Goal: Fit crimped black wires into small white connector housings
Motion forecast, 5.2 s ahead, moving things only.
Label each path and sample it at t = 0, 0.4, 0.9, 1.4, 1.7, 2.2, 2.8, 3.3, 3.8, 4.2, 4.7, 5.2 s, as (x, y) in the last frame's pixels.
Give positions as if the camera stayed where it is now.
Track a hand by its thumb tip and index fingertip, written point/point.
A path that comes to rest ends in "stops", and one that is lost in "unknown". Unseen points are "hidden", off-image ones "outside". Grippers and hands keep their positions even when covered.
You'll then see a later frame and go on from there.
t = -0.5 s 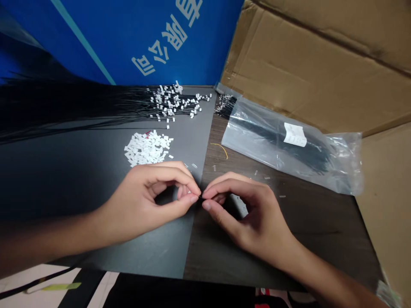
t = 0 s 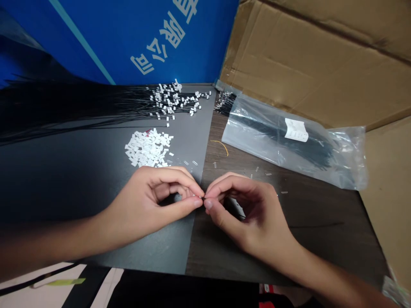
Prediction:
small white connector housing: hidden hidden hidden (198, 194) (200, 193) (198, 194) (200, 189) (197, 182) (200, 190) (202, 194) stops
thin black crimped wire: (204, 198) (225, 205) (222, 204) (208, 195) (208, 194) (207, 198) (209, 194) (209, 192) (208, 198) (206, 200) stops
left hand: (202, 202)/(205, 205) (202, 199)/(207, 206) (198, 197)/(205, 206) (203, 200)/(211, 198) (201, 195)/(204, 192) (200, 193)/(196, 197) (206, 195)/(202, 189) (194, 180)/(205, 185) (205, 190)/(207, 198) (200, 191)/(212, 201) (202, 192)/(211, 203) (199, 193)/(209, 204)
right hand: (199, 207)/(203, 210) (208, 202)/(207, 213) (208, 202)/(207, 214) (193, 206)/(207, 208) (191, 206)/(209, 207) (203, 205)/(209, 210) (189, 215)/(208, 207) (191, 215)/(208, 200) (190, 221)/(206, 210) (189, 216)/(205, 213) (190, 215)/(208, 216) (195, 214)/(210, 219)

